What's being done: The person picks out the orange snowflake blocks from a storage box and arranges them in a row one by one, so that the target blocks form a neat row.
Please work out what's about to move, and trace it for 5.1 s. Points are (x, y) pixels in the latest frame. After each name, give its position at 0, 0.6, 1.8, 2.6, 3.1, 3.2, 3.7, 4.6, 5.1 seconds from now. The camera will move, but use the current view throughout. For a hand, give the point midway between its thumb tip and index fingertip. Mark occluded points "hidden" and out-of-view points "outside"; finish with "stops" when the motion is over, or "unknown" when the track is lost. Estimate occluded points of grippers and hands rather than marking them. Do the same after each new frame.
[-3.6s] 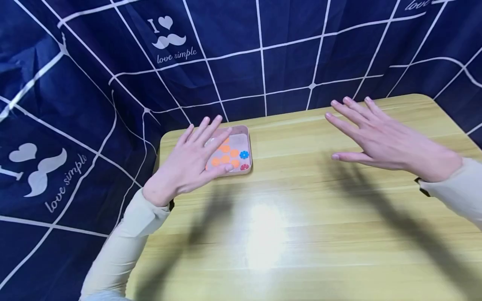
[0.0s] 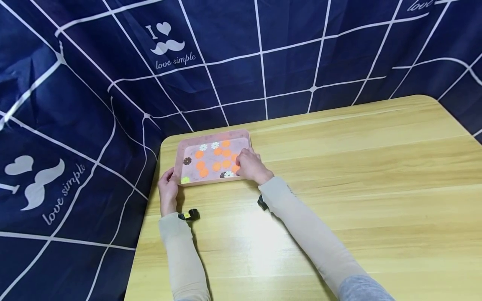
orange snowflake block: (235, 169) (236, 169) (238, 166) (254, 148) (266, 144) (268, 144) (270, 146) (263, 144) (264, 144)
right hand: (244, 171) (245, 170) (246, 168) (263, 150) (276, 143) (279, 144) (280, 144) (273, 143) (274, 143)

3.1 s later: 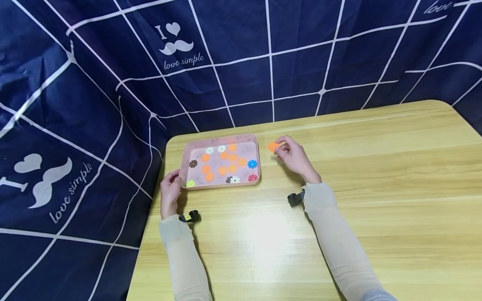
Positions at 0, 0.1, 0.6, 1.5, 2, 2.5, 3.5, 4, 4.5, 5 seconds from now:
right hand: (283, 146) (286, 147) (287, 147) (280, 145) (280, 145) (280, 145) (251, 145) (246, 160) (248, 162) (250, 164)

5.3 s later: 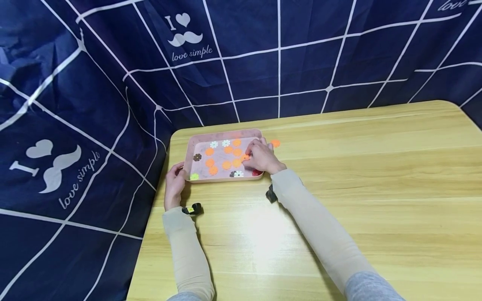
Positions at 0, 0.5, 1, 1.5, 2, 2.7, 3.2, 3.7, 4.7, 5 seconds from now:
orange snowflake block: (246, 157) (244, 154) (252, 149) (261, 145) (272, 139) (291, 134) (291, 137) (290, 140) stops
right hand: (253, 160) (252, 156) (260, 150) (268, 146) (280, 140) (299, 135) (300, 139) (298, 140) stops

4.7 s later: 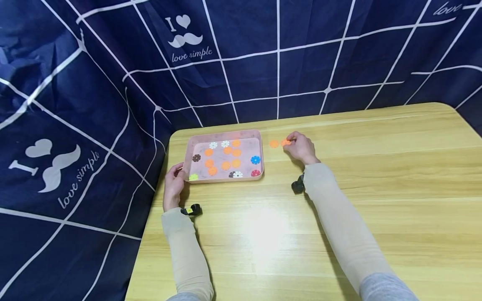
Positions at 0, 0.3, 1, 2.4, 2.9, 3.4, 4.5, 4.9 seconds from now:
right hand: (294, 143) (294, 143) (295, 143) (271, 137) (241, 155) (242, 162) stops

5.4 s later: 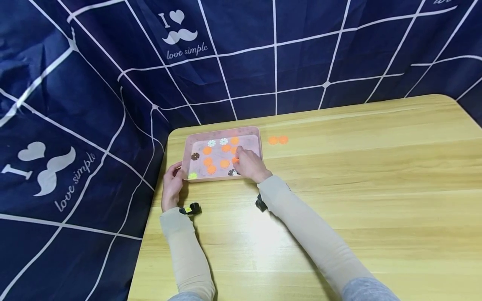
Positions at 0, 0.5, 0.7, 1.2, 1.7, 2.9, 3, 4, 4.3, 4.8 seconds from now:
orange snowflake block: (235, 161) (235, 157) (235, 154) (237, 148) (244, 144) (274, 131) (280, 129) (298, 133) (296, 136) (296, 139)
right hand: (244, 161) (242, 157) (241, 154) (241, 149) (250, 145) (281, 130) (288, 129) (304, 133) (303, 136) (303, 139)

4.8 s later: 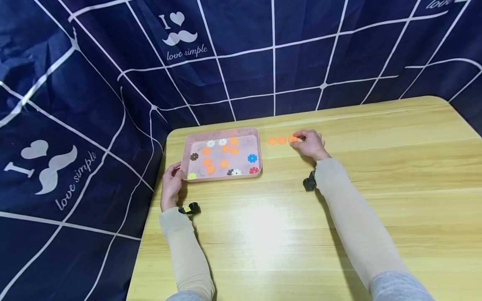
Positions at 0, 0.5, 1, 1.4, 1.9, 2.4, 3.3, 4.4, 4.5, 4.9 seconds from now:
right hand: (300, 139) (300, 139) (300, 138) (300, 137) (299, 129) (250, 135) (229, 165) (236, 163) stops

